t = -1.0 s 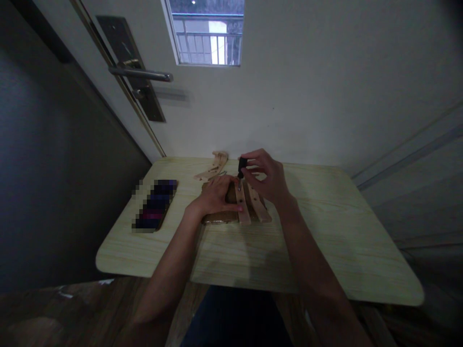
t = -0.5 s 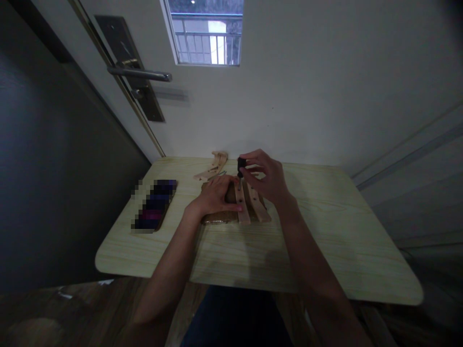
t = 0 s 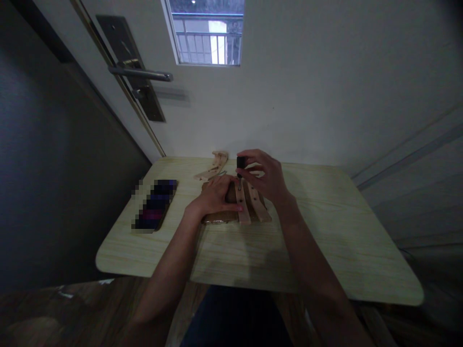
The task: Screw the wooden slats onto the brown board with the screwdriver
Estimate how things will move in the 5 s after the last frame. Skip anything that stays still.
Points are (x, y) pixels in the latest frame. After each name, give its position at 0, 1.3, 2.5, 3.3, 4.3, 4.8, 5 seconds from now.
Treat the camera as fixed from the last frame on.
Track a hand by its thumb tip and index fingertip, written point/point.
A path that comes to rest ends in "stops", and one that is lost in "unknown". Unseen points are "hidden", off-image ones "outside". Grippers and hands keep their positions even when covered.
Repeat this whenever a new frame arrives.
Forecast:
left hand: (243, 209)/(238, 184) (243, 210)/(238, 184) (243, 209)/(238, 184) (244, 209)/(238, 183) (242, 209)/(238, 184) (240, 193)/(241, 184) (240, 191)/(240, 188)

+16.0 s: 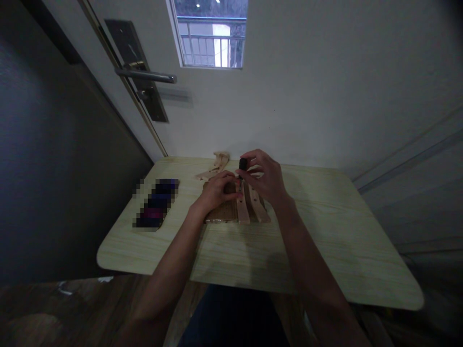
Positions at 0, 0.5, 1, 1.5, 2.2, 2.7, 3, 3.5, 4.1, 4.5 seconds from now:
black-handled screwdriver: (242, 168) (242, 169) (246, 168) (249, 166) (289, 195) (285, 196) (286, 194) (286, 193) (282, 192) (281, 193)
right hand: (238, 171)/(241, 161) (243, 170)/(237, 159) (240, 171)/(243, 160) (243, 169)/(245, 157) (240, 186)/(244, 188) (242, 187)/(240, 187) (241, 185)/(240, 185) (243, 186)/(245, 188) (240, 189)/(241, 189) (242, 188)/(240, 189)

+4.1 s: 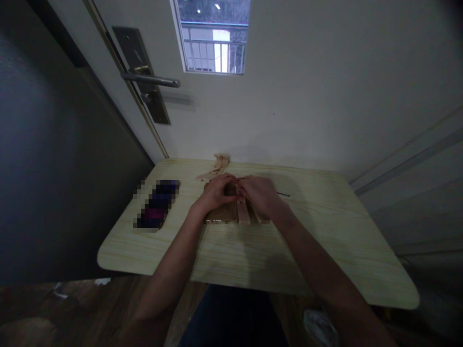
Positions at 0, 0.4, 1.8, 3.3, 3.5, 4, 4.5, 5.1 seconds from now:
black-handled screwdriver: (281, 194) (280, 194) (280, 196) (245, 168) stops
right hand: (240, 190)/(241, 191) (242, 189)/(240, 191) (242, 190)/(240, 193) (253, 152)/(243, 164) (249, 154)/(240, 166) (249, 154)/(239, 166) (250, 159)/(241, 166) (242, 171)/(236, 163)

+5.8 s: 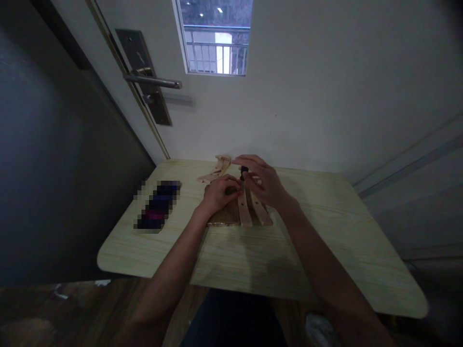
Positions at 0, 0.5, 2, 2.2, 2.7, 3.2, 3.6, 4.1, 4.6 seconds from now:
right hand: (245, 174)/(232, 162) (239, 175)/(245, 166) (237, 172)/(237, 160) (247, 170)/(237, 161) (238, 172)/(238, 158) (234, 174)/(243, 168) (239, 169)/(235, 164) (234, 177)/(241, 168) (243, 172)/(243, 166)

